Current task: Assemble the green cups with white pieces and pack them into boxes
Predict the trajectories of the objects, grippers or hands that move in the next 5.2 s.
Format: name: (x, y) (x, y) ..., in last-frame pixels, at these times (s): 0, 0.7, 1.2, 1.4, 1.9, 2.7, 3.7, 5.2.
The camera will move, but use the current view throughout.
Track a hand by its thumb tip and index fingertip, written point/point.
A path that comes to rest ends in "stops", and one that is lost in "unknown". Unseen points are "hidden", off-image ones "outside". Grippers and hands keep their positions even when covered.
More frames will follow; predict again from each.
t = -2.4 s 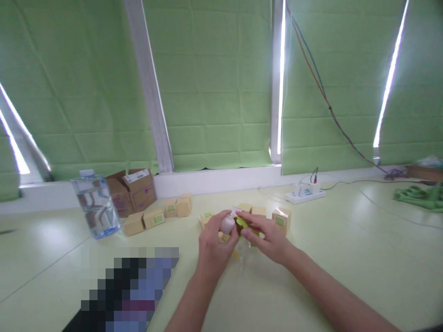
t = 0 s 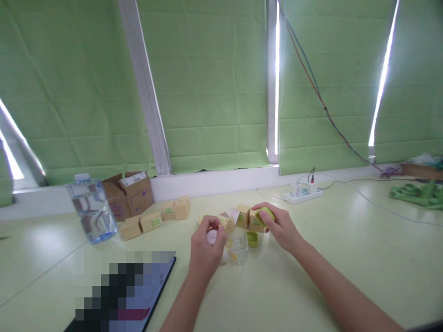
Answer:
green plastic cup: (265, 216) (256, 248) (249, 254) stops
pinkish-white rounded piece: (212, 237) (223, 246) (230, 252) stops
small tan box with green label: hidden (219, 228) (222, 224) (223, 222) (220, 213) stops
small tan box with green label: (278, 219) (278, 219) (278, 219) (278, 219) (278, 219) (276, 223) (228, 227) (217, 230)
left hand: (224, 228)/(223, 230) (241, 257)/(243, 261) (227, 222)/(228, 225) (222, 222)/(225, 214) (220, 221)/(218, 217) (212, 225)/(216, 223) (228, 238)/(227, 215) (228, 237)/(224, 218)
right hand: (258, 215)/(252, 214) (252, 235)/(257, 235) (249, 227)/(247, 228) (239, 233)/(237, 226) (233, 227)/(232, 225) (265, 213)/(266, 205) (237, 217)/(232, 209) (235, 226)/(232, 228)

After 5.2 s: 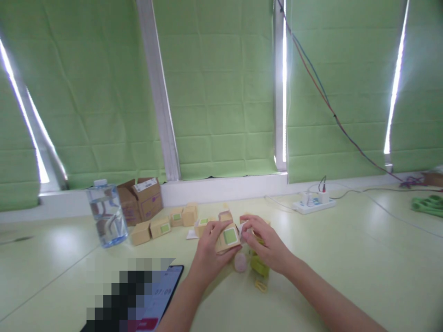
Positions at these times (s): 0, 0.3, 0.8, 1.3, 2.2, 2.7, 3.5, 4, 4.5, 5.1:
small tan box with green label: (228, 238) (228, 238) (235, 242) (206, 221) (209, 229) (213, 233) stops
green plastic cup: hidden hidden hidden (258, 214) (248, 228) (247, 229) (253, 220) (246, 232) (247, 225) (251, 229)
pinkish-white rounded piece: hidden hidden hidden hidden hidden hidden (247, 224) (241, 237) (241, 229) (244, 231)
clear plastic cover with yellow spot: hidden hidden hidden (249, 215) (240, 233) (239, 235) (232, 244) (223, 274) hidden hidden
left hand: (238, 245)/(234, 226) (237, 245)/(234, 225) (240, 250)/(242, 229) (216, 224)/(204, 213) (216, 229)/(205, 214) (223, 228)/(215, 213) (238, 244)/(236, 227) (224, 283)/(225, 276) (246, 232)/(242, 225) (247, 237)/(249, 229)
right hand: (246, 234)/(242, 236) (244, 236)/(238, 234) (243, 241)/(239, 239) (263, 211)/(262, 216) (251, 220)/(251, 226) (249, 222)/(250, 227) (257, 216)/(257, 221) (250, 223)/(250, 227) (252, 220)/(252, 224) (248, 229)/(244, 223)

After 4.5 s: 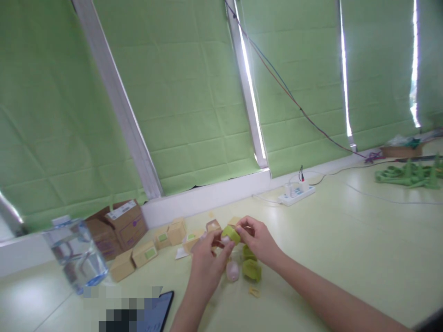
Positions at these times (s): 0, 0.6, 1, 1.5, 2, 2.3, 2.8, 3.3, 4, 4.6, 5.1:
green plastic cup: (231, 234) (236, 238) hidden hidden hidden (224, 245) (223, 248) (221, 247) (219, 248) (224, 251) (221, 248)
pinkish-white rounded piece: (226, 241) (229, 242) (228, 246) (227, 248) (224, 251) (213, 245) (213, 257) (212, 258) stops
left hand: (231, 243)/(228, 236) (234, 247)/(235, 238) (229, 251)/(230, 244) (232, 252)/(232, 239) (227, 253)/(228, 245) (220, 248)/(214, 238) (232, 255)/(226, 239) (229, 257)/(223, 240) (228, 258)/(222, 238) (231, 262)/(227, 241) (229, 257)/(224, 236)
right hand: (235, 229)/(237, 232) (233, 238)/(229, 233) (234, 240)/(224, 237) (231, 243)/(224, 237) (229, 244)/(221, 243) (227, 255)/(221, 237) (230, 251)/(224, 235) (230, 250)/(230, 248) (230, 248)/(228, 252) (234, 246)/(231, 249) (231, 245)/(220, 241)

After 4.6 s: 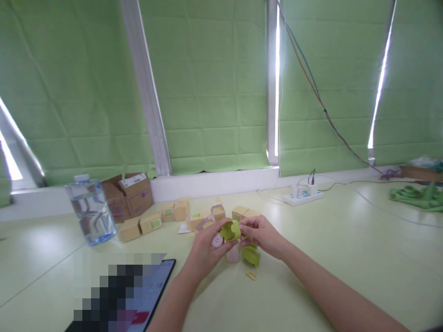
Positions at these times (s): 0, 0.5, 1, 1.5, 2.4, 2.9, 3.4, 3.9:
green plastic cup: (230, 231) (228, 227) (234, 228) (241, 224) (269, 248) stops
pinkish-white rounded piece: (217, 241) (216, 238) (219, 241) (218, 241) hidden hidden (229, 271) (229, 271)
small yellow clip: hidden hidden hidden (227, 229) (243, 261) (242, 268) (241, 275) (241, 275)
small tan box with green label: (252, 215) (252, 215) (252, 215) (252, 215) (252, 215) (252, 215) (257, 214) (233, 233)
left hand: (234, 242)/(233, 223) (233, 238)/(231, 218) (231, 236)/(234, 230) (225, 236)/(224, 237) (239, 265)/(242, 267) (241, 261)/(239, 263) (240, 228)/(241, 224) (238, 240)/(236, 218)
right hand: (240, 228)/(236, 231) (238, 226)/(227, 222) (236, 239)/(231, 224) (240, 226)/(237, 221) (263, 246)/(266, 246) (261, 219)/(271, 233) (255, 214)/(258, 206) (243, 224)/(235, 214)

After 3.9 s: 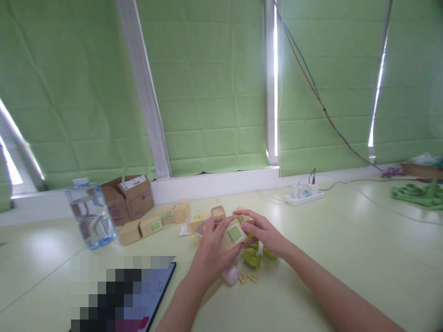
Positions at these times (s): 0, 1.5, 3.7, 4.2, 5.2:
small tan box with green label: (233, 235) (222, 229) (262, 219) hidden hidden
green plastic cup: hidden hidden hidden (246, 216) (243, 226)
clear plastic cover with yellow spot: hidden hidden hidden (239, 224) (219, 291)
left hand: (239, 242)/(237, 219) (230, 237)/(225, 218) (260, 226)/(251, 213) (248, 230)/(244, 209) (232, 305)/(223, 295)
right hand: (243, 225)/(235, 216) (245, 222)/(239, 225) unknown

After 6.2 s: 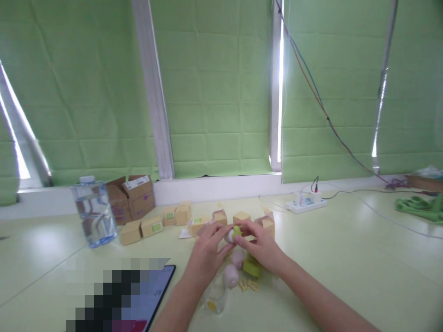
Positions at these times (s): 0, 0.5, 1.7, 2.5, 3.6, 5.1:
green plastic cup: (237, 232) hidden (232, 231) (235, 235) (232, 233) (267, 222)
white rounded piece: (231, 236) (232, 243) (219, 239) (220, 244) (219, 243) (214, 242)
left hand: (232, 243)/(236, 227) (235, 246)/(237, 241) (236, 241)/(230, 225) (236, 246)/(233, 229) (234, 244)/(233, 224) (225, 237)/(226, 235)
right hand: (237, 237)/(235, 225) (239, 236)/(229, 237) (239, 242)/(235, 220) (240, 240)/(236, 239) (245, 226)/(236, 233) (260, 223)/(260, 218)

